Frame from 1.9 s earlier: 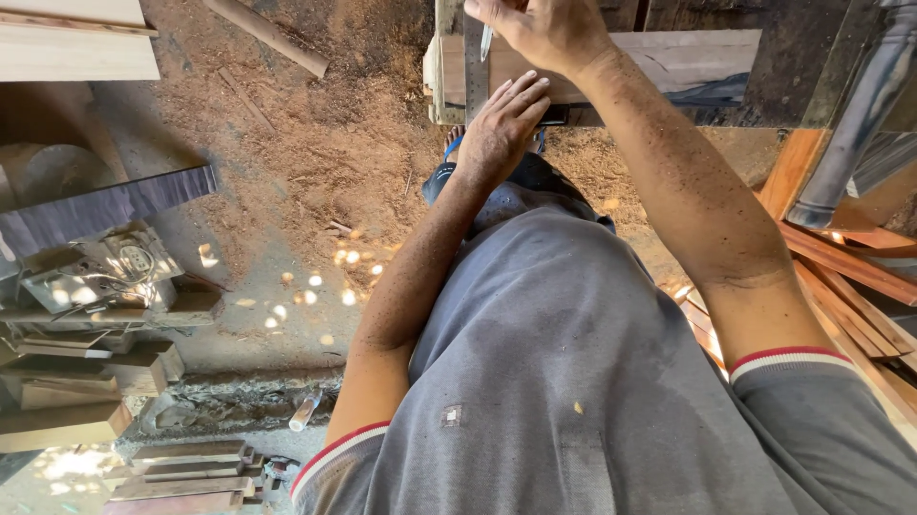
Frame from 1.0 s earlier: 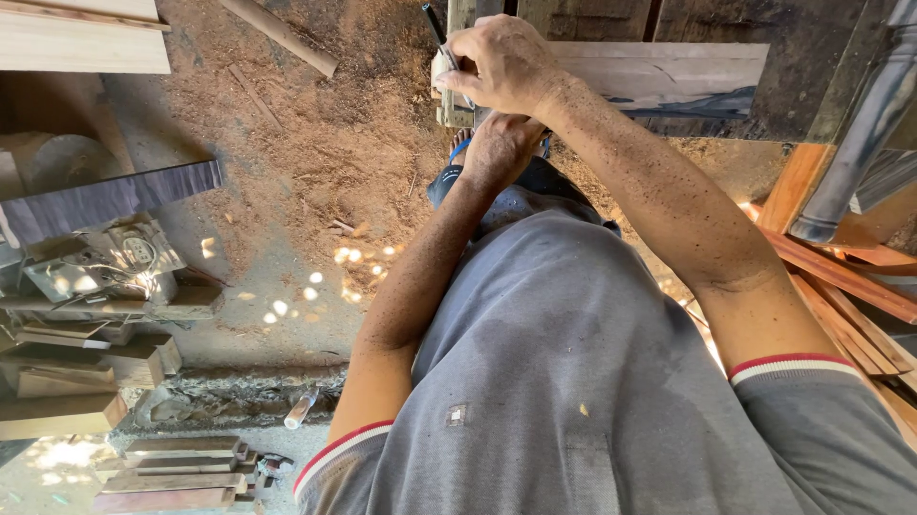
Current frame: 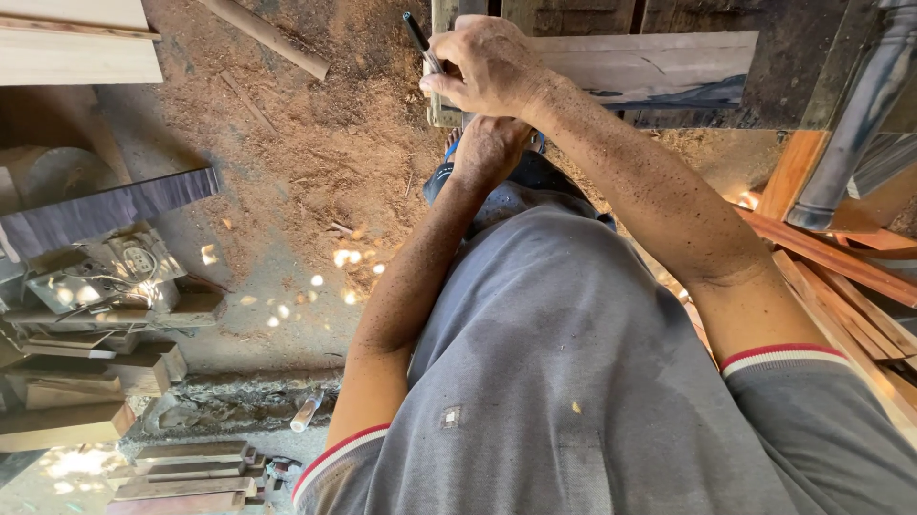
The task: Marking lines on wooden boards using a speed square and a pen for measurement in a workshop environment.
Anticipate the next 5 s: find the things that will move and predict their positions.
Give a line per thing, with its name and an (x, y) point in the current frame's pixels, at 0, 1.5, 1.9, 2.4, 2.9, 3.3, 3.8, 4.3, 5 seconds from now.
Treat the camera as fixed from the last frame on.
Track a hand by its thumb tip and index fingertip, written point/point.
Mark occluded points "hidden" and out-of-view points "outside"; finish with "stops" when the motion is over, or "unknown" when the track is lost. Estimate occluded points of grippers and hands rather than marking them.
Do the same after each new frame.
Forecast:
metal try square with black handle: (471, 9) (472, 1) (472, 5) (471, 5) (470, 4) (470, 1) (470, 6) (469, 9) (471, 78)
black and silver pen: (426, 49) (426, 41) (424, 49) (421, 52) (422, 55) (423, 43) (425, 54) (421, 61) outside
left hand: (523, 136)/(530, 114) (524, 134)/(530, 114) (532, 141)/(531, 118) (523, 135)/(534, 115) (533, 140)/(535, 116) (535, 144)/(529, 119) (529, 136)/(533, 118) (530, 132)/(534, 118) (533, 127)/(547, 87)
right hand: (425, 87)/(441, 65) (426, 80)/(441, 62) (425, 90)/(439, 61) (423, 92)/(441, 74) (425, 89)/(443, 72) (422, 83)/(443, 62) (426, 92)/(443, 74) (424, 96)/(440, 79) (414, 25)/outside

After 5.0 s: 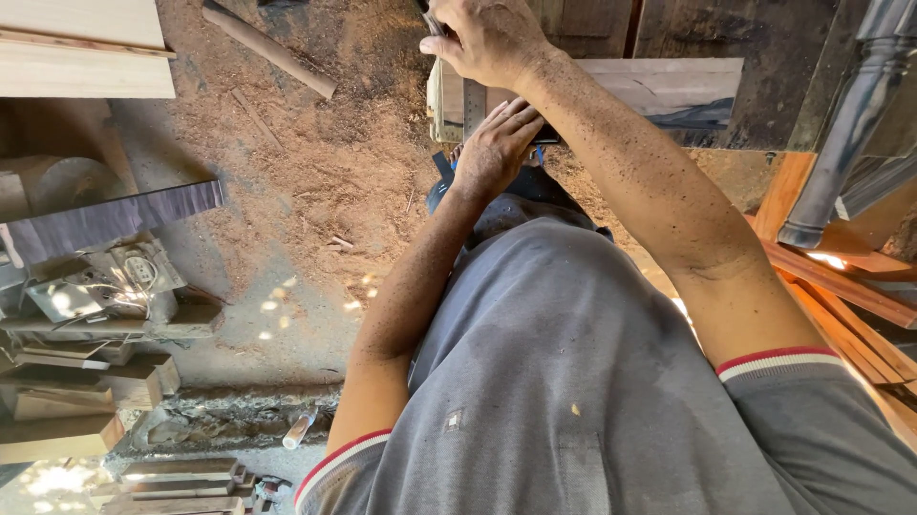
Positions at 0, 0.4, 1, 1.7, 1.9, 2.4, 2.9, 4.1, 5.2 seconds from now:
metal try square with black handle: (474, 97) (474, 96) (476, 96) (496, 85) (517, 88) (656, 104) (730, 150) (692, 89) (675, 84)
black and silver pen: (434, 23) (439, 16) (445, 16) (607, 64) (690, 45) (714, 152) (731, 226) (698, 156) (826, 168)
left hand: (533, 144)/(547, 107) (534, 145)/(545, 110) (535, 144)/(545, 111) (548, 162)/(560, 138) (557, 177)/(574, 155) (591, 238)/(619, 227) (581, 150)/(607, 76) (628, 184)/(639, 146) (610, 151)/(643, 140)
right hand: (422, 47)/(437, 22) (427, 40)/(445, 22) (434, 40)/(452, 26) (605, 36)/(595, 50) (664, 65)/(648, 77) (609, 182)/(584, 181) (702, 213)/(687, 223) (651, 172)/(646, 180) (826, 153)/(812, 144)

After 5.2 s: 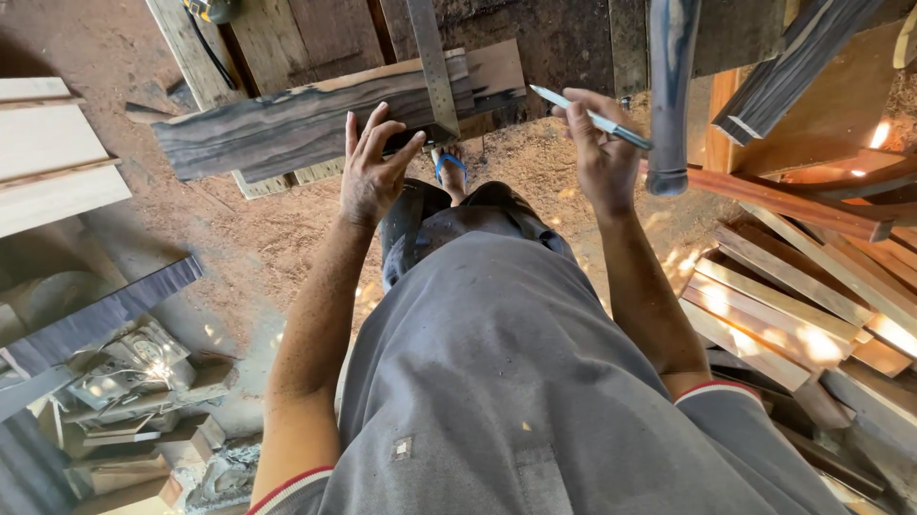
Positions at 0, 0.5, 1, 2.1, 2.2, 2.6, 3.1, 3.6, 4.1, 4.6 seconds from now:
metal try square with black handle: (436, 72) (437, 81) (439, 91) (437, 86) stops
black and silver pen: (590, 117) (541, 117) (518, 115) (506, 123) (506, 123) (500, 125) (496, 124) (500, 127) (494, 89) (481, 77)
right hand: (579, 103)/(569, 96) (535, 106)/(527, 101) (511, 107)/(508, 102) (499, 114)/(496, 110) (499, 116)/(496, 111) (491, 117)/(489, 113) (485, 119)/(485, 114) (489, 119)/(488, 119) (490, 87)/(488, 76) (476, 76)/(476, 64)

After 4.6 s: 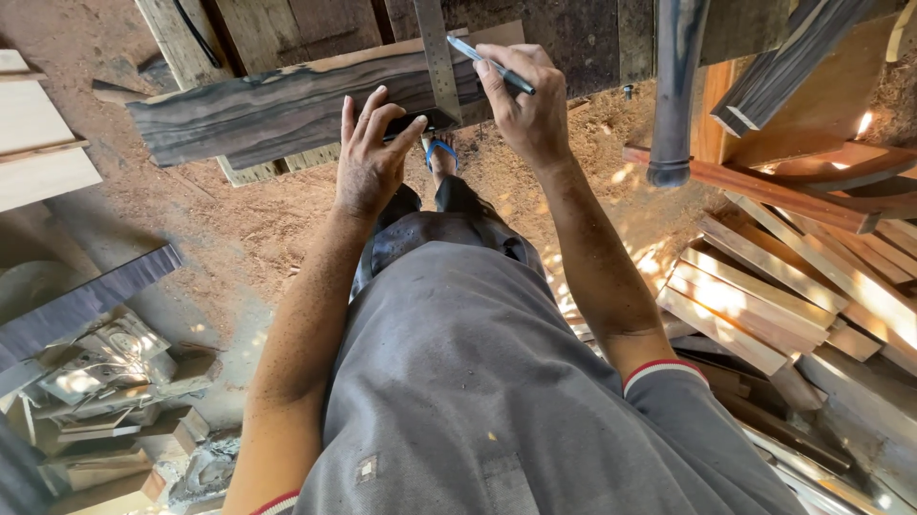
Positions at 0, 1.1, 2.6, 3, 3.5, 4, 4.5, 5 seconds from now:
metal try square with black handle: (440, 69) (439, 64) (260, 111) (237, 108) (227, 113) (241, 158) (249, 160) (255, 161)
black and silver pen: (490, 64) (530, 130) (395, 160) (380, 158) (215, 72) (171, 117) (162, 123) (159, 127)
left hand: (400, 140)/(422, 123) (405, 137)/(421, 117) (323, 187)/(290, 151) (325, 168)/(314, 127) (315, 167)/(309, 131) (308, 171)/(297, 151) (325, 185)/(304, 154) (333, 189)/(318, 145)
right hand: (486, 63)/(485, 50) (524, 120)/(518, 131) (373, 157)/(375, 168) (351, 139)/(364, 163) (190, 92)/(206, 89) (158, 140)/(187, 118) (154, 149)/(184, 128) (155, 154)/(179, 131)

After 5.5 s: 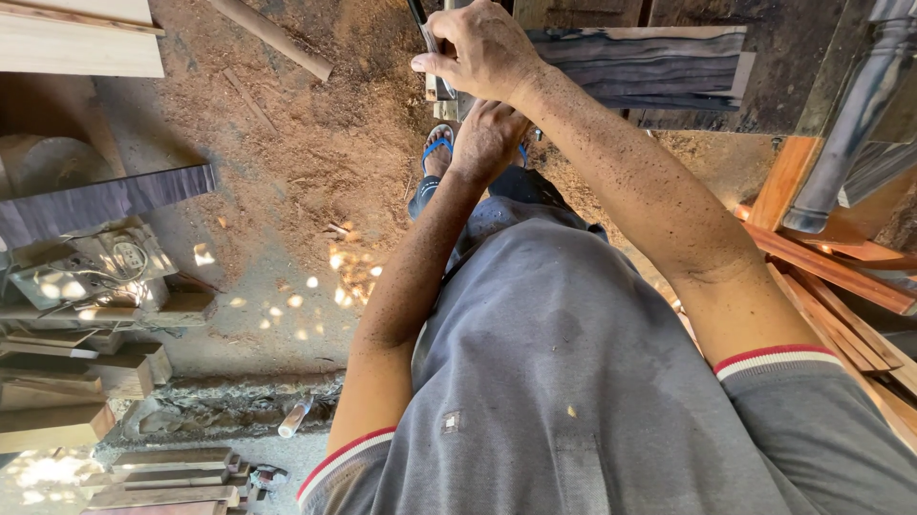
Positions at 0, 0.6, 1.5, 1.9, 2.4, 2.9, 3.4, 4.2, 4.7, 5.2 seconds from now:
metal try square with black handle: (464, 103) (463, 108) (466, 87) (457, 4) (586, 56) (784, 86) (835, 75) (810, 60) (749, 23) outside
black and silver pen: (428, 40) (420, 41) (411, 92) (406, 117) (634, 137) (810, 143) (851, 146) (824, 135) (761, 93) (690, 35)
light wooden board with dark streak: (744, 74) (744, 74) (744, 74) (744, 74) (744, 74) (744, 74) (744, 74) outside outside outside
dark striped wooden board: (599, 64) (599, 64) (599, 64) (599, 64) (599, 64) (599, 64) outside outside stops
left hand: (520, 156)/(538, 110) (517, 165)/(535, 113) (525, 120)/(533, 93) (513, 142)/(516, 119) (589, 186)/(604, 159) (619, 127)/(655, 34) (616, 24)/outside (602, 47)/outside (698, 134)/(740, 95) (655, 55)/(679, 24)
right hand: (415, 65)/(439, 51) (412, 71)/(436, 52) (418, 25)/(436, 11) (418, 129)/(440, 124) (623, 143)/(597, 156) (769, 144)/(759, 145) (823, 131)/(817, 133) (790, 128)/(788, 126) (730, 100)/(719, 94) (704, 51)/outside

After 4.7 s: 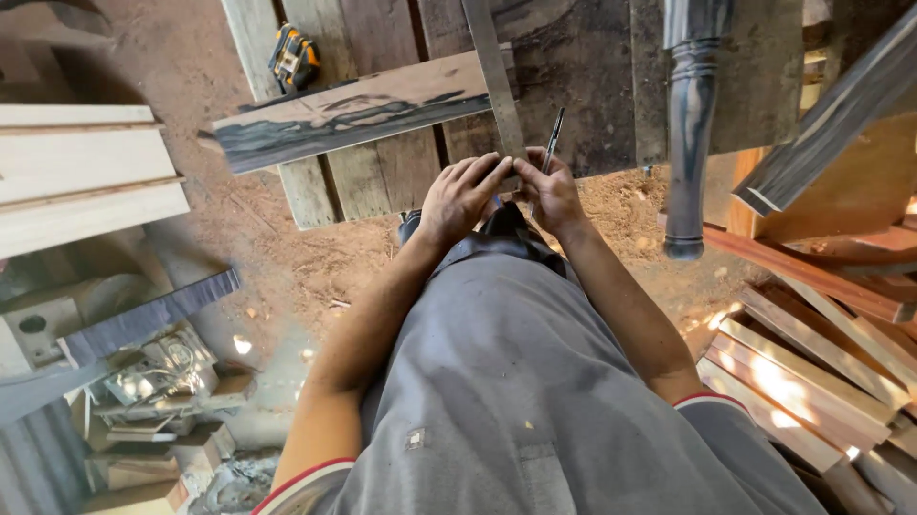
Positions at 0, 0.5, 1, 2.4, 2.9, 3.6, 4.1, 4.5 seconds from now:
metal try square with black handle: (500, 97) (363, 82) (458, 82) (454, 77) (456, 76) (453, 63) (456, 74) (457, 76)
black and silver pen: (550, 146) (469, 115) (533, 141) (584, 83) (565, 107) (510, 101) stops
left hand: (495, 198)/(509, 160) (393, 157)/(390, 133) (443, 173)/(464, 143) (425, 146)/(449, 126) stops
right hand: (521, 160)/(513, 156) (491, 122)/(505, 72) (525, 160)/(523, 148) (571, 76)/(560, 79) (551, 98)/(545, 92) (495, 94)/(498, 92) (499, 104)/(501, 102) (493, 103)/(496, 99)

